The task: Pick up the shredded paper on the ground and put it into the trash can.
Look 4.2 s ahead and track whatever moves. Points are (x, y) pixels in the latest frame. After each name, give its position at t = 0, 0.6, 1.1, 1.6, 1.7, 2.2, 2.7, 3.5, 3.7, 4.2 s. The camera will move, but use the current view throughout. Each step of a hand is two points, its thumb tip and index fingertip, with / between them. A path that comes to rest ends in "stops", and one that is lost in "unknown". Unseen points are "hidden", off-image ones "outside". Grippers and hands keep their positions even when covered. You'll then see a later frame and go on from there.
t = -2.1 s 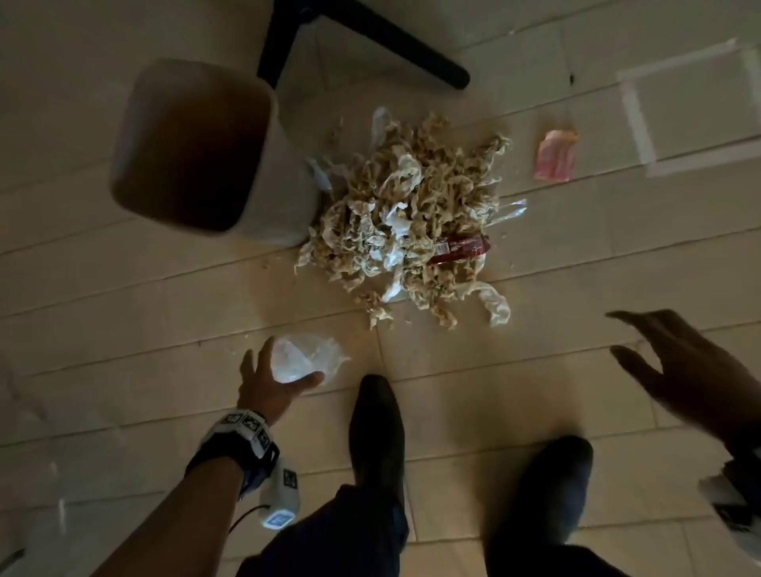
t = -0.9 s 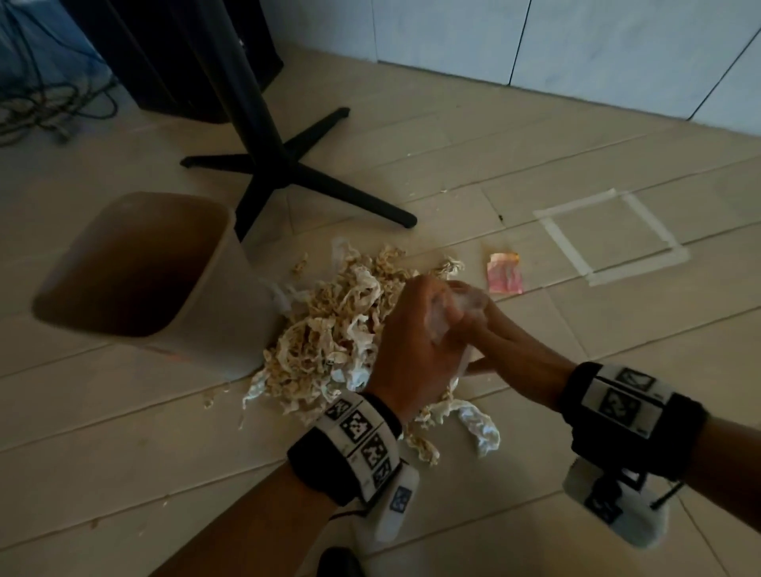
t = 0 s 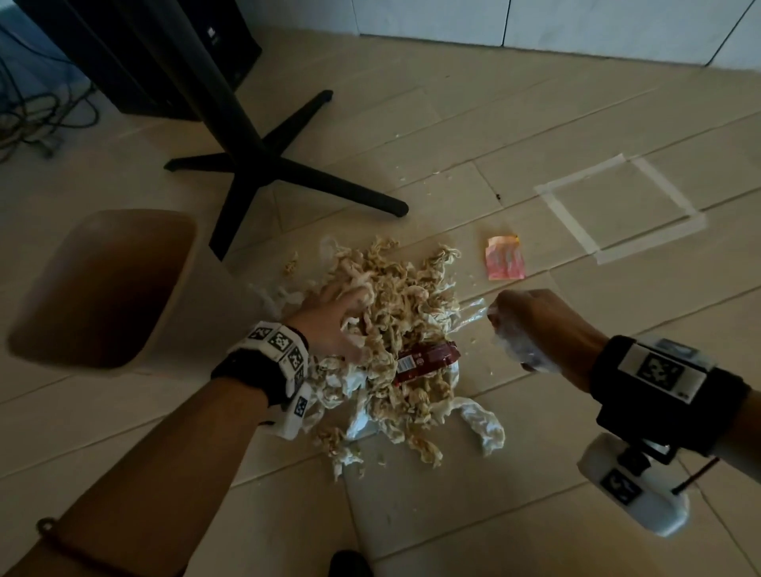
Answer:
crumpled clear plastic: (521, 345) (437, 356) (467, 367) (438, 365) (429, 359) (208, 240) hidden hidden hidden hidden
dark red wrapper: (426, 360) (426, 360) (426, 360) (426, 360) (426, 360) (426, 360) (422, 362) (420, 355) (434, 348) (429, 321)
crumpled white paper wad: (354, 315) (384, 311) (451, 331) (343, 307) (321, 302) (216, 279) hidden hidden hidden hidden
left hand: (362, 357)/(366, 289) (390, 328)/(388, 308) (460, 360)/(449, 310) (464, 388)/(452, 304) (453, 379)/(438, 315) (228, 259)/(214, 227) (173, 310)/(151, 286) (404, 377)/(413, 323) (440, 396)/(447, 307) (416, 344)/(420, 317)
right hand: (491, 312)/(506, 326) (399, 333)/(408, 304) (441, 340)/(428, 321) (409, 325)/(401, 316) (401, 342)/(399, 312) (417, 323)/(411, 305) (413, 386)/(416, 314) (442, 366)/(437, 356) (435, 368)/(430, 350) (437, 347)/(443, 308)

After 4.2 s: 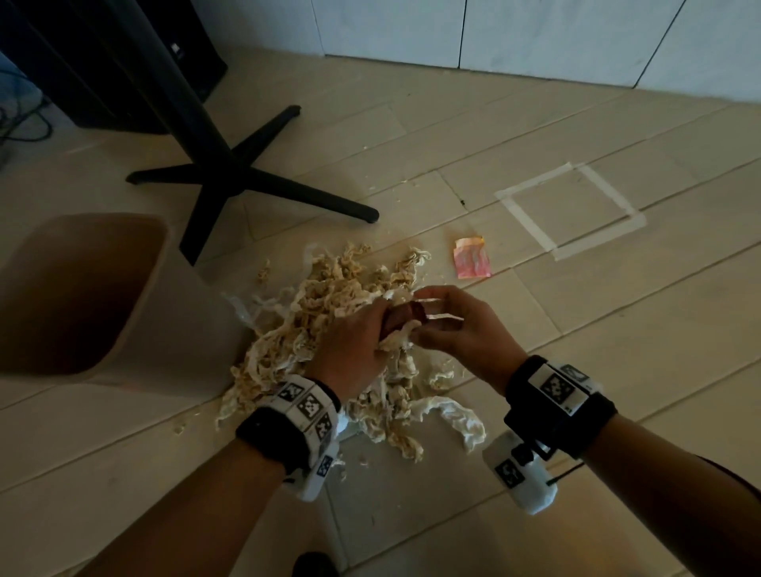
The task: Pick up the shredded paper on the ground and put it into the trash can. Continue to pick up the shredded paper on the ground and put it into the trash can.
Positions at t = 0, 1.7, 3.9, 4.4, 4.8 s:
pink and orange wrapper: (471, 258) (471, 258) (471, 258) (473, 240) (430, 270)
twisted white paper strip: (458, 419) (369, 351) hidden hidden hidden
left hand: (393, 338)/(395, 313) (215, 270)/(202, 222) unknown
right hand: (413, 337)/(417, 299) (378, 366)/(377, 344) (414, 331)/(428, 290) (442, 276)/(448, 245) (437, 282)/(425, 271)

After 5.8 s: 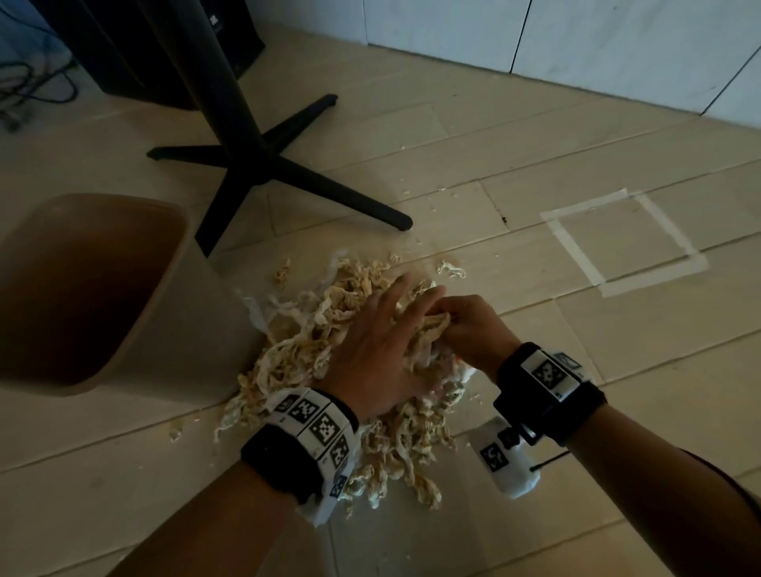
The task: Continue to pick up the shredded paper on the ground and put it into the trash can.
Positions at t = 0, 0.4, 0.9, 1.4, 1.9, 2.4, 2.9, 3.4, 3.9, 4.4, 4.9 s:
handful of shredded paper: (428, 339) (413, 340) (128, 231) (136, 305) hidden hidden hidden hidden hidden hidden hidden
handful of shredded paper: hidden hidden hidden hidden hidden (404, 410) (426, 404) (333, 338) (58, 263) hidden hidden
left hand: (441, 381)/(440, 289) (421, 367)/(428, 318) (155, 196)/(136, 165) (146, 319)/(125, 278) (286, 300)/(295, 270) (415, 428)/(426, 368) (437, 427)/(440, 372) (352, 353)/(353, 345) (61, 284)/(51, 246) (213, 329)/(231, 258) (393, 479)/(406, 413)
right hand: (430, 337)/(416, 325) (411, 362)/(422, 322) (436, 365)/(437, 349) (430, 403)/(441, 357) (398, 438)/(409, 362) (423, 430)/(413, 415) (422, 396)/(428, 377) (446, 387)/(440, 382) (414, 507)/(413, 427) (414, 490)/(386, 414) (415, 468)/(410, 444)

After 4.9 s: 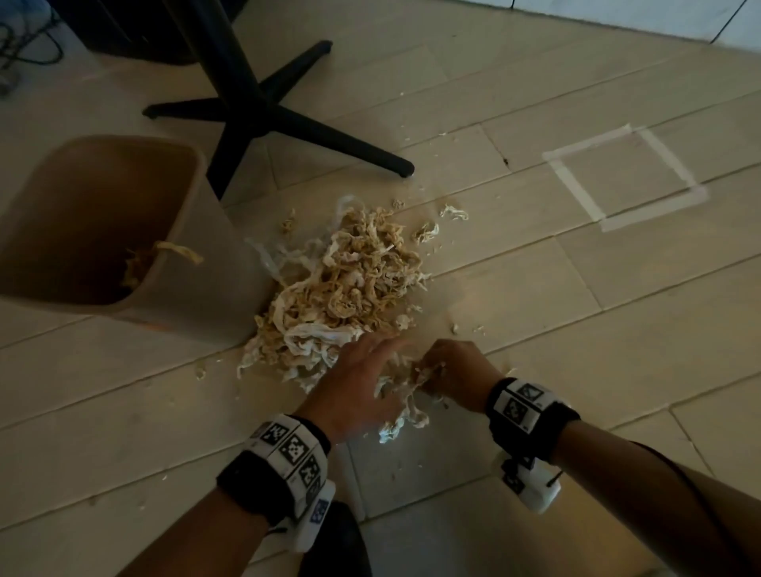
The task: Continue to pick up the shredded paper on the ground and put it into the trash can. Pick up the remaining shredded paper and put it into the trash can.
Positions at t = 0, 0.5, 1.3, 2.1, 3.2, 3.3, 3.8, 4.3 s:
handful of shredded paper: (404, 378) (442, 336) (210, 181) hidden hidden hidden hidden hidden
handful of shredded paper: hidden hidden hidden hidden (364, 254) (364, 247) (350, 232) (331, 216)
left hand: (404, 394)/(414, 338) (452, 366)/(461, 301) (200, 158)/(203, 162) (260, 192)/(261, 161) (364, 282)/(355, 224) (376, 282)/(356, 209) (371, 261)/(351, 206) (339, 243)/(336, 256)
right hand: (424, 390)/(418, 371) (433, 337)/(432, 313) (436, 289)/(423, 280) (399, 291)/(401, 251) (383, 253)/(364, 238) (376, 247)/(356, 232) (360, 237)/(335, 220) (354, 229)/(331, 187)

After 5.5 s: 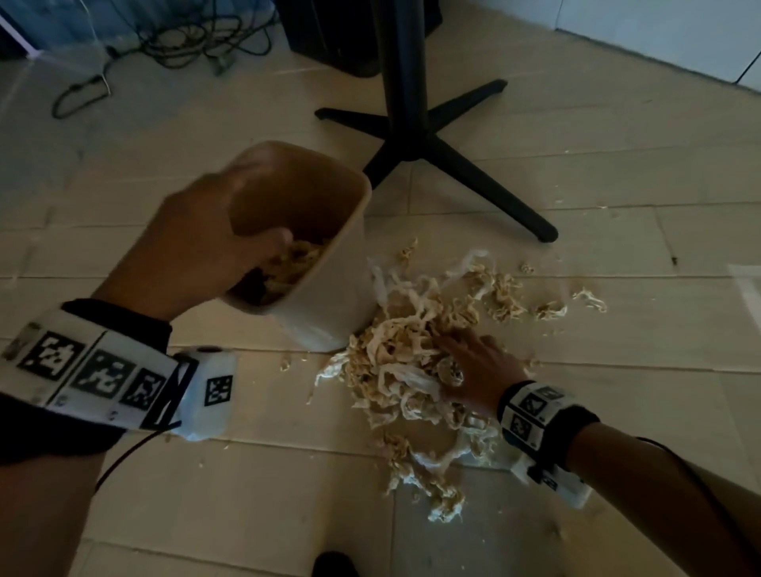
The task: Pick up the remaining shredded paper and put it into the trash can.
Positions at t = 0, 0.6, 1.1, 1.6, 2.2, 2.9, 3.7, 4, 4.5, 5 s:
pile of shredded paper: (404, 363) (422, 386) (408, 376) stops
handful of shredded paper: hidden hidden (493, 371) (493, 333) (278, 176) (292, 268) stops
clear plastic film strip: (386, 285) (386, 285) (386, 285) (386, 285) (386, 285) (386, 285) (454, 325) (480, 353) (508, 364) (521, 337)
left hand: (292, 233)/(274, 166) (446, 332)/(456, 299) (503, 429)/(515, 323) (500, 343)/(512, 308) (260, 134)/(254, 117) (293, 221)/(308, 180) (270, 229)/(278, 204) (286, 233)/(308, 207) (518, 413)/(553, 323) (509, 381)/(512, 336)
right hand: (438, 393)/(435, 334) (455, 409)/(446, 381) (477, 396)/(473, 366) (529, 348)/(532, 308) (500, 378)/(503, 351) (425, 283)/(432, 244) (477, 343)/(474, 319) (508, 374)/(502, 376) (505, 362)/(510, 376) (522, 365)/(510, 344)

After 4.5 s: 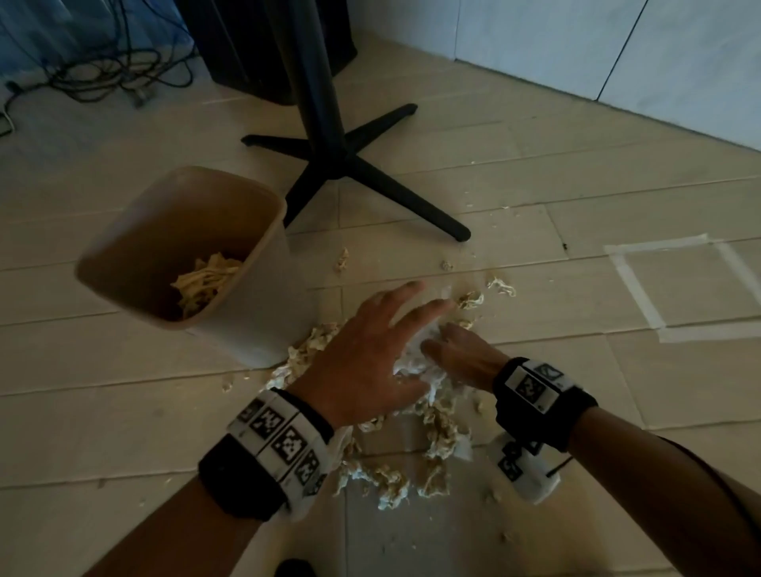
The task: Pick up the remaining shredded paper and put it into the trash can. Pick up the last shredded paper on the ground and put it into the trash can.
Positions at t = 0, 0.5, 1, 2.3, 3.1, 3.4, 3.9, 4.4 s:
pile of shredded paper: (386, 416) (386, 416) (386, 416) (386, 416) (386, 416) (397, 397) (393, 396) (393, 407)
clear plastic film strip: (422, 345) (426, 319) (364, 234) (201, 209) stops
left hand: (432, 386)/(449, 303) (428, 361)/(425, 321) (364, 283)/(360, 268) (344, 230)/(338, 209) (373, 294)/(369, 274) (403, 312)/(414, 303) (383, 320)/(383, 306) (385, 391)/(390, 352)
right hand: (424, 346)/(429, 358) (429, 342)/(422, 327) (435, 335)/(411, 296) (470, 286)/(484, 261) (426, 305)/(430, 286) (433, 285)/(439, 263) (412, 382)/(423, 330) (429, 411)/(413, 394)

